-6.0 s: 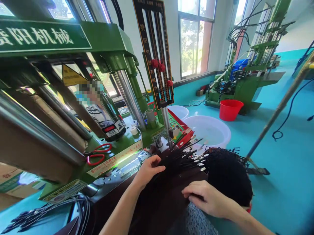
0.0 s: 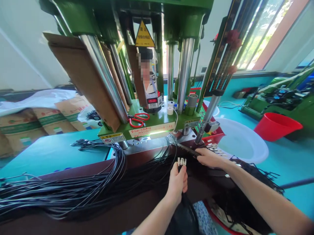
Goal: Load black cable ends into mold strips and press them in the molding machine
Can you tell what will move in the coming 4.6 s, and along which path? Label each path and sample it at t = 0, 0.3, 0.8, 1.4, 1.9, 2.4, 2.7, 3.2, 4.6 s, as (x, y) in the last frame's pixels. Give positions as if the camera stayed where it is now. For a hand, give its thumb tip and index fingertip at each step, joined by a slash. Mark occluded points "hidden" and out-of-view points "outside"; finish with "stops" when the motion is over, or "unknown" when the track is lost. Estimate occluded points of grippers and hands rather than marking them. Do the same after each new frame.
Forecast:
metal mold strip: (189, 150) (202, 160) (201, 159) (201, 159) (199, 158) (200, 159) (198, 158) (197, 159) (194, 163)
bunch of black cables with silver plugs: (182, 175) (196, 184) (196, 184) (196, 182) (196, 183) (184, 178) (191, 183) (184, 178) (186, 181)
left hand: (188, 163)/(184, 169) (207, 175)/(200, 179) (207, 176)/(200, 180) (207, 175)/(200, 179) (207, 176)/(198, 179) (191, 163)/(190, 168) (203, 169)/(197, 175) (189, 161)/(190, 167) (191, 165)/(186, 169)
right hand: (198, 159)/(194, 159) (211, 167)/(203, 159) (209, 169)/(202, 160) (210, 169)/(203, 160) (208, 169)/(202, 161) (209, 168)/(202, 160) (207, 169)/(199, 162) (206, 169)/(199, 162) (204, 171)/(196, 164)

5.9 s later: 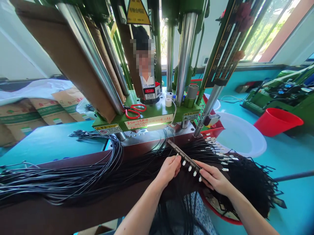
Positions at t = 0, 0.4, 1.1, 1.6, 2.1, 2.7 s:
metal mold strip: (185, 157) (186, 159) (186, 159) (186, 159) (186, 160) (193, 146)
bunch of black cables with silver plugs: (184, 181) (184, 182) (184, 181) (184, 181) (184, 181) (191, 163)
left hand: (181, 153)/(177, 167) (179, 154)/(179, 170) (179, 155)/(174, 169) (178, 154)/(173, 168) (178, 155)/(173, 169) (183, 174)/(183, 167)
right hand: (200, 170)/(191, 160) (202, 170)/(192, 162) (202, 171)/(192, 162) (201, 171)/(193, 162) (201, 172)/(192, 163) (203, 152)/(197, 147)

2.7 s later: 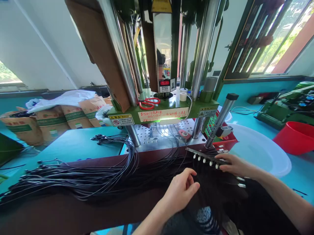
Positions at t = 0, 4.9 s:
metal mold strip: (206, 157) (178, 153)
bunch of black cables with silver plugs: (204, 175) (182, 165)
bunch of black cables with molded ends: (173, 149) (115, 139)
left hand: (197, 184)/(197, 177) (113, 135)/(111, 141)
right hand: (217, 164)/(210, 159) (199, 150)/(190, 150)

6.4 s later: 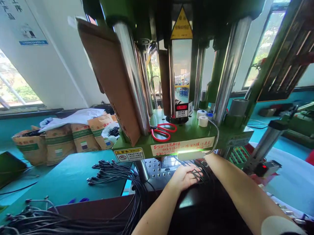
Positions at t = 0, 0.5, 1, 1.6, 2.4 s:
bunch of black cables with silver plugs: (202, 175) (199, 171) (185, 169) (185, 171) (187, 175)
left hand: (195, 167)/(196, 167) (186, 159)/(188, 163) unknown

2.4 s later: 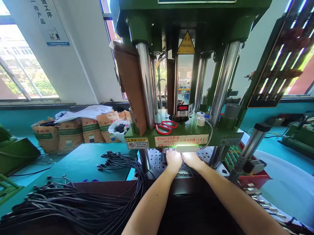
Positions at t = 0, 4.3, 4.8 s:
bunch of black cables with silver plugs: (184, 170) (194, 185) (194, 185)
right hand: (182, 152)/(180, 152) outside outside

